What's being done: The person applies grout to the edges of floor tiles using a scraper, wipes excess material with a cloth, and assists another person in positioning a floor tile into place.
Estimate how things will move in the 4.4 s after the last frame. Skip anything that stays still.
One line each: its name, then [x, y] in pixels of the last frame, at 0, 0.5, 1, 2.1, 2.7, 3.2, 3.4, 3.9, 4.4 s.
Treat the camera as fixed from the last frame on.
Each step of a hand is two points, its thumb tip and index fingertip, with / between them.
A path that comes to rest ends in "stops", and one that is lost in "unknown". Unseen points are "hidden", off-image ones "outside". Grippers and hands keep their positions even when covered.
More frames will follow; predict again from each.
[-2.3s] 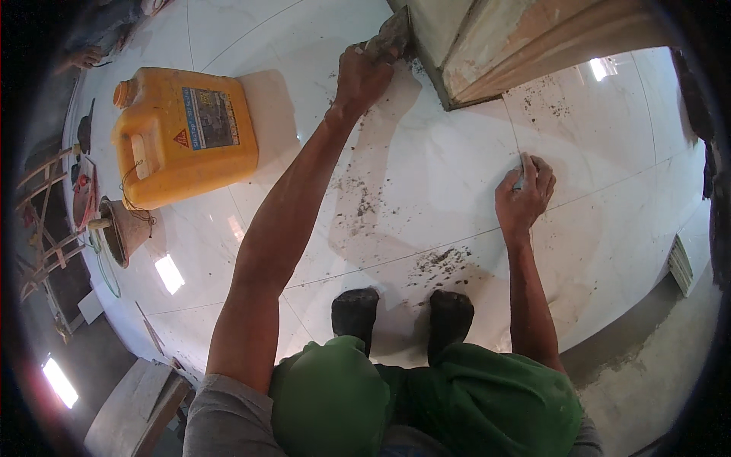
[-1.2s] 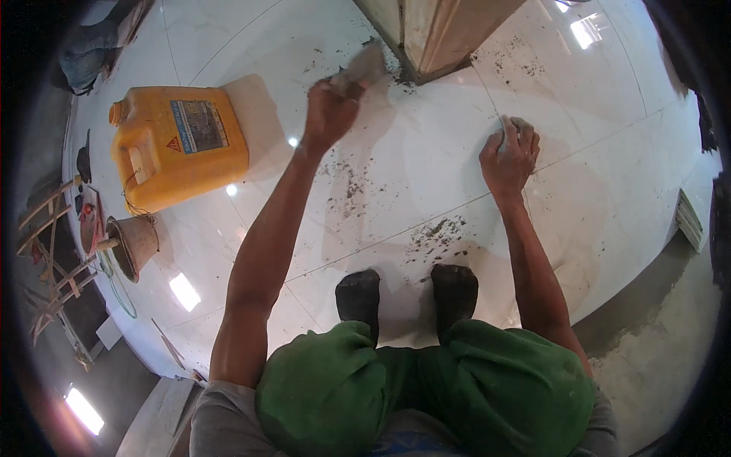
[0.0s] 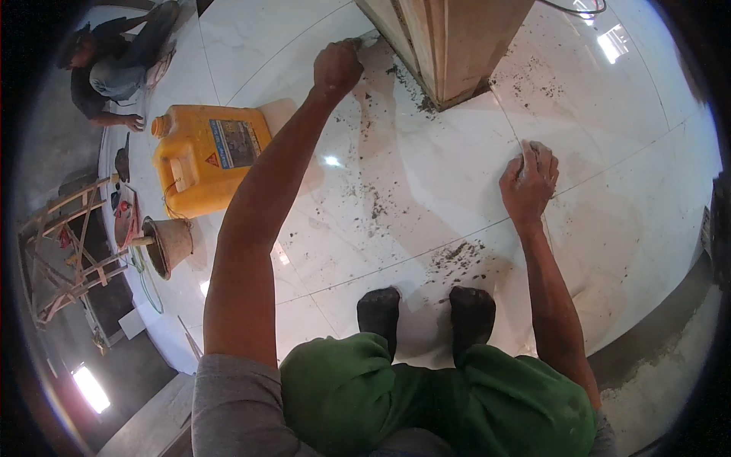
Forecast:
flat grey grout scraper: [368, 39] [398, 86] [432, 151] [415, 213] [372, 224] [318, 235] [312, 239] [318, 236] [314, 245]
left hand: [349, 58]/[357, 44] [375, 106]/[382, 94] [404, 158]/[416, 145] [389, 228]/[400, 212] [367, 228]/[354, 209] [314, 239]/[304, 221] [303, 240]/[292, 225] [310, 212]/[305, 212] [236, 218]/[230, 218]
right hand: [519, 159]/[525, 141] [517, 157]/[523, 140] [514, 158]/[522, 142] [524, 159]/[531, 142] [442, 192]/[440, 160] [424, 278]/[411, 252] [478, 196]/[486, 164] [420, 270]/[410, 243] [377, 156]/[364, 130]

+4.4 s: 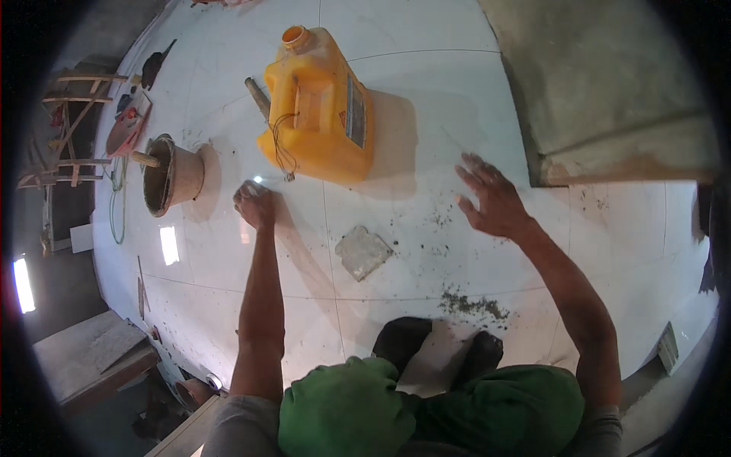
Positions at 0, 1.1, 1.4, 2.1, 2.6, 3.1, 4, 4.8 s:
left hand: [258, 184]/[250, 181] [247, 163]/[233, 167] [247, 165]/[233, 169] [248, 179]/[233, 185] [249, 178]/[231, 183] [249, 167]/[231, 177] stops
right hand: [464, 196]/[462, 168] [466, 131]/[474, 100] [465, 133]/[473, 103] [465, 136]/[477, 113] [469, 139]/[476, 108] [471, 136]/[478, 104] [464, 125]/[473, 99] [383, 82]/[371, 66]

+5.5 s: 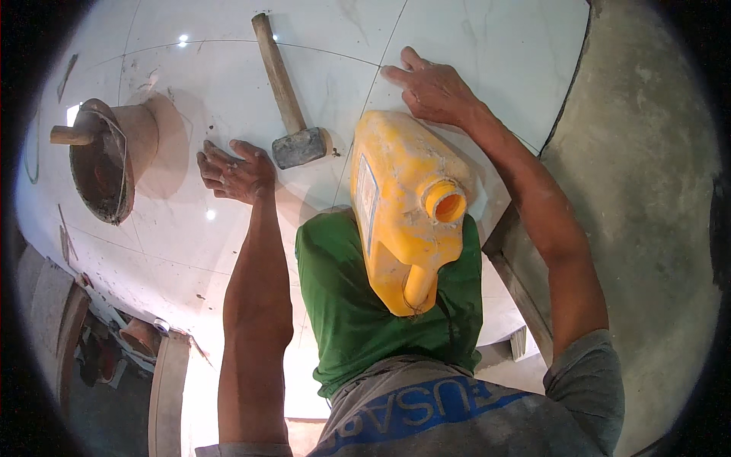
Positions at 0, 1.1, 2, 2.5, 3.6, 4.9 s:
left hand: [236, 139]/[206, 144] [233, 144]/[205, 146] [221, 147]/[197, 150] [222, 141]/[195, 147] [231, 146]/[204, 146] [232, 144]/[205, 146]
right hand: [413, 90]/[389, 70] [469, 167]/[484, 147] [460, 167]/[480, 143] [461, 172]/[480, 148] [468, 167]/[487, 147] [469, 169]/[487, 146]

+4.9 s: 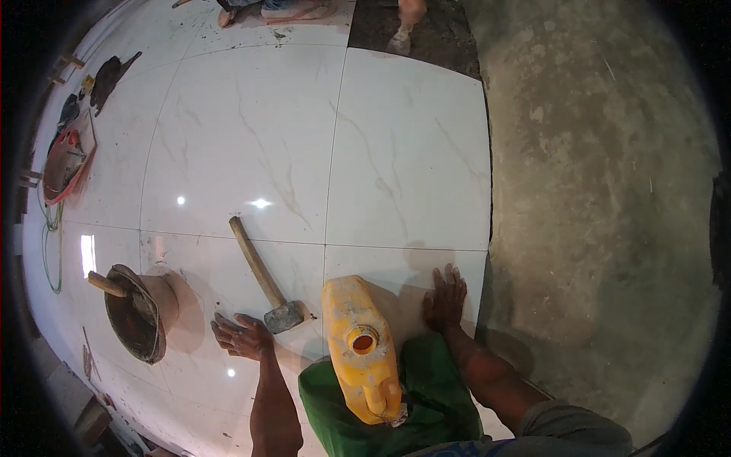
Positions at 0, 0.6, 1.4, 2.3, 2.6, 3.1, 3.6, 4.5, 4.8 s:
right hand: [431, 295]/[438, 270] [405, 252]/[416, 226] [366, 238]/[364, 213] [430, 308]/[441, 284] [433, 308]/[444, 285] [429, 306]/[442, 283] [434, 305]/[446, 282] stops

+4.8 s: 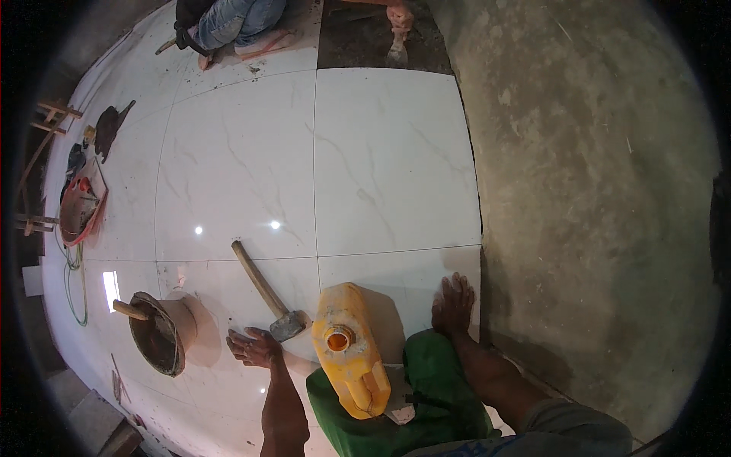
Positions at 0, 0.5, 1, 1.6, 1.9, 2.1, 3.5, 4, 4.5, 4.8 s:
left hand: [247, 329]/[230, 331] [246, 329]/[229, 331] [247, 330]/[230, 332] [240, 331]/[227, 333] [247, 213]/[237, 203] [310, 182]/[283, 161] [305, 174]/[282, 163] stops
right hand: [438, 301]/[447, 279] [437, 303]/[446, 280] [438, 302]/[446, 279] [436, 305]/[445, 281] [439, 307]/[447, 282] [435, 309]/[442, 283] [377, 9]/outside [419, 163]/[435, 143] [431, 221]/[446, 209] [432, 221]/[448, 208]

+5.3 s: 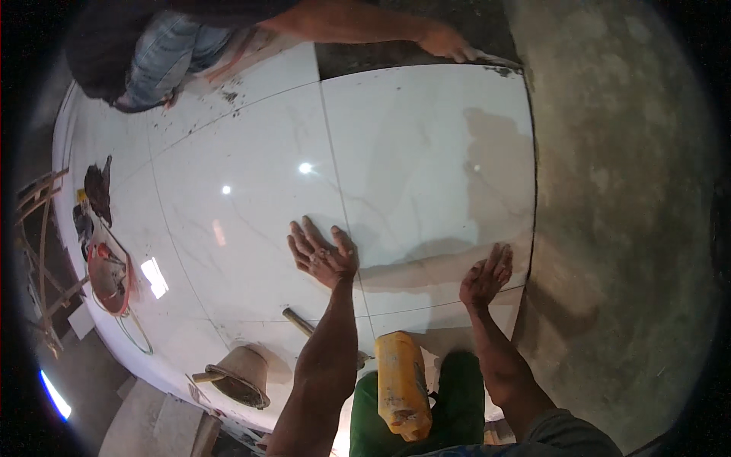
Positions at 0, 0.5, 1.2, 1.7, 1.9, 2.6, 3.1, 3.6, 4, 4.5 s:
right hand: [480, 262]/[500, 244] [340, 126]/[343, 94] [335, 103]/[335, 75] [413, 119]/[427, 92] [415, 97]/[440, 74] [480, 93]/[500, 74] [460, 197]/[475, 173] [337, 203]/[333, 169] [431, 136]/[447, 108] [427, 269]/[444, 245]

